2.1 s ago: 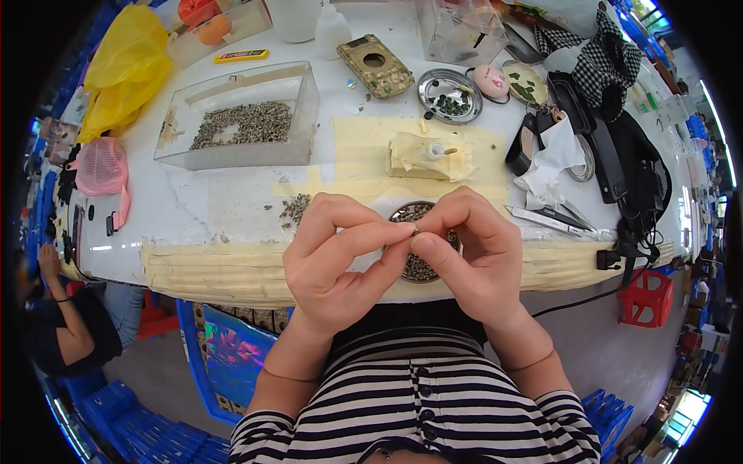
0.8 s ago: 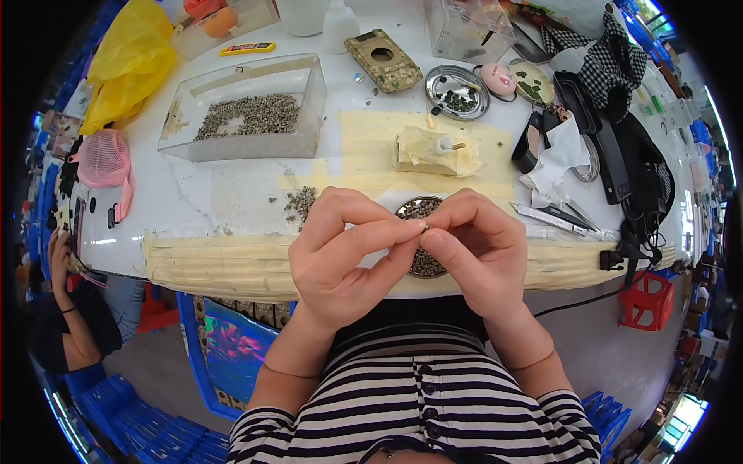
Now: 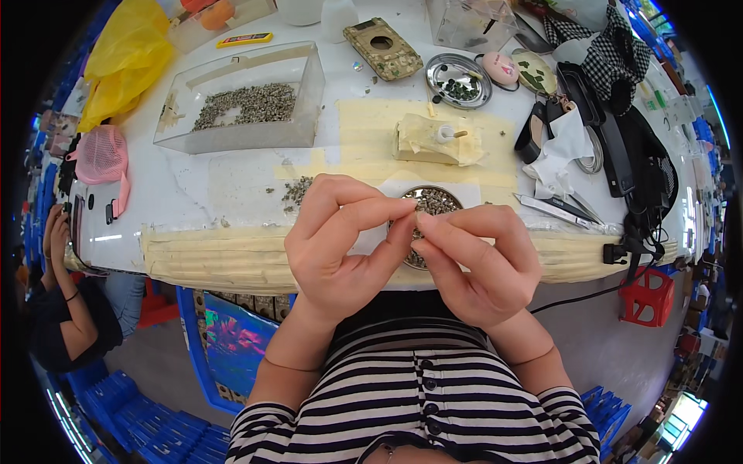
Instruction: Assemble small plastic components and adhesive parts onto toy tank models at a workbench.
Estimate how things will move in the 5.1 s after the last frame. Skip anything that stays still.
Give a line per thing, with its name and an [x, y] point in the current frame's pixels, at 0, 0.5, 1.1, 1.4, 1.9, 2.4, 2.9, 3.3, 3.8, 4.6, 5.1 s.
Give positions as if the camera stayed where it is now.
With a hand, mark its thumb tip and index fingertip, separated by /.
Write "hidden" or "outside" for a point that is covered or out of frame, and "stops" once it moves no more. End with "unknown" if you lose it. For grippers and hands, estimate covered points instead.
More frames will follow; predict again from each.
needle glue applicator with tan handle: [460, 133] [460, 133] [460, 133] [459, 134] [484, 182] [472, 184] [503, 134] [479, 134] [469, 179] [460, 133] [460, 133]
right hand: [418, 237]/[424, 219] [419, 234]/[421, 212] [470, 186]/[481, 163] [470, 141]/[477, 130] [484, 175]/[489, 176] [469, 175]/[478, 179] [507, 131]/[518, 138] [484, 132]/[497, 135] [469, 165]/[481, 172] [472, 130]/[483, 127] [421, 213]/[423, 208]

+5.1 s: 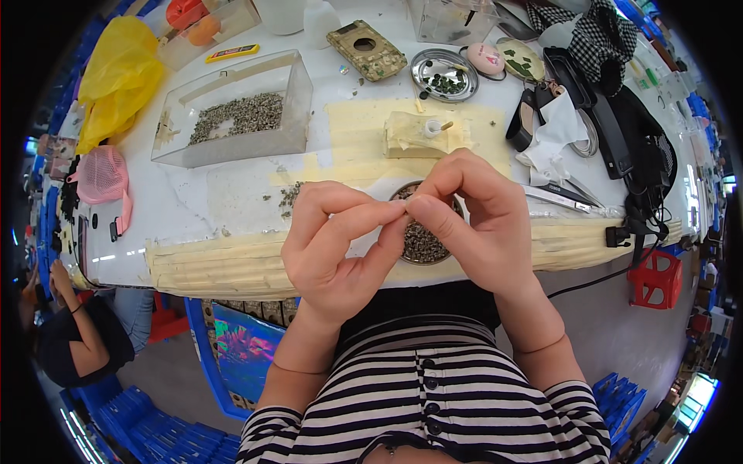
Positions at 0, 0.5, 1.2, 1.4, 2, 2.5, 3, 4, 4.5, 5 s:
tiny grey-green plastic part: [406, 209] [409, 213] [413, 215] [405, 211] [408, 215] [408, 213] [413, 224] [410, 226] [418, 236] [401, 222]
left hand: [397, 215]/[395, 201] [397, 218]/[395, 205] [399, 220]/[400, 208] [397, 217]/[393, 203] [399, 221]/[397, 208] [398, 220]/[396, 206] [401, 230]/[404, 216] [401, 231]/[398, 219] [405, 240]/[406, 227] [392, 226]/[389, 214]
right hand: [413, 208]/[415, 203] [403, 234]/[403, 215] [405, 233]/[407, 215] [412, 231]/[416, 208] [413, 228]/[408, 207] [413, 231]/[417, 212] [410, 239]/[408, 220] [411, 243]/[417, 219] [427, 228]/[416, 231] [402, 247]/[410, 230]

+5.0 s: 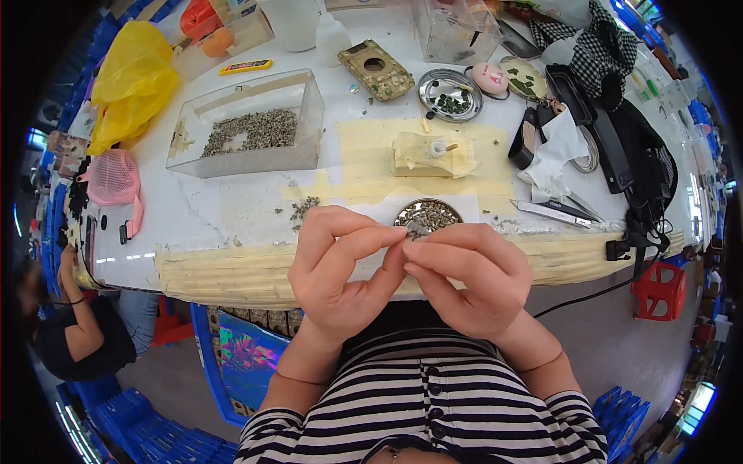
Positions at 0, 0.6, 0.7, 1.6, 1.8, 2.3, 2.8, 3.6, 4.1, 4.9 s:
right hand: [408, 261]/[415, 245] [411, 250]/[413, 233] [402, 253]/[407, 238] [407, 253]/[411, 237] [410, 247]/[420, 229] [404, 253]/[409, 235] [407, 254]/[419, 235] [407, 247]/[422, 227] [406, 252]/[412, 232] [404, 248]/[414, 227]

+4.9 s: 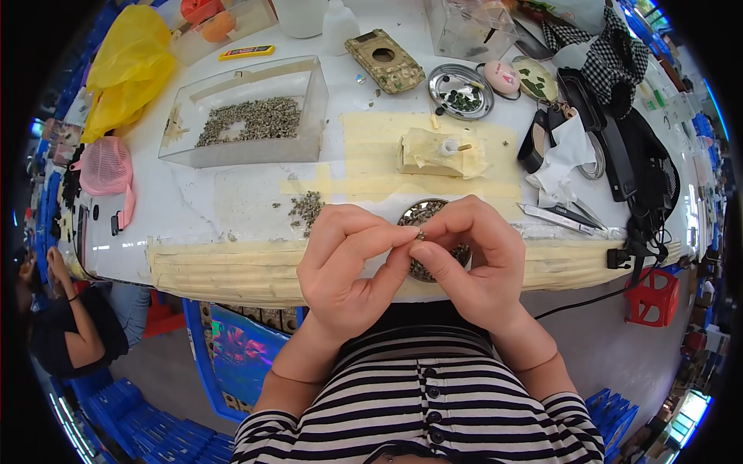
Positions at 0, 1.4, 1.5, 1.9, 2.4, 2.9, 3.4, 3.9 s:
needle glue applicator with tan handle: [463, 147] [463, 147] [463, 147] [463, 147] [494, 164] [465, 209] [460, 209] [501, 179]
right hand: [409, 251]/[422, 230] [414, 246]/[425, 234] [425, 242]/[439, 230] [495, 154]/[506, 138] [495, 166]/[512, 164] [457, 200]/[471, 200] [455, 198]/[471, 201] [494, 172]/[504, 175]

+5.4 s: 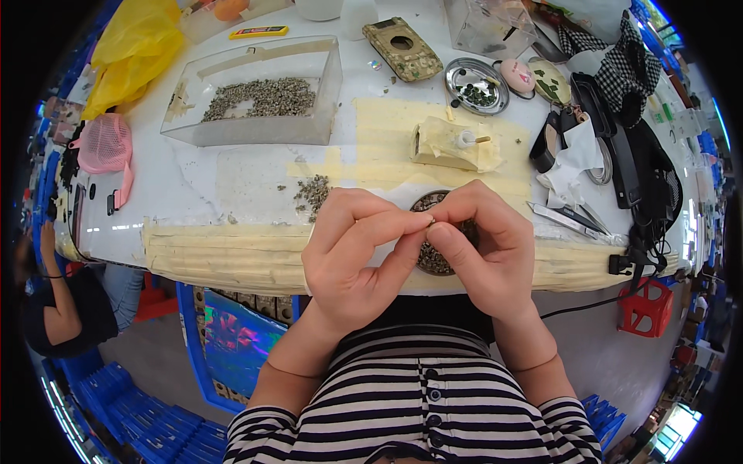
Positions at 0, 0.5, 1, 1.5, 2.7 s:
right hand: [423, 237]/[430, 220] [425, 225]/[435, 212] [441, 221]/[432, 230] [436, 218]/[439, 220] [443, 222]/[446, 216]

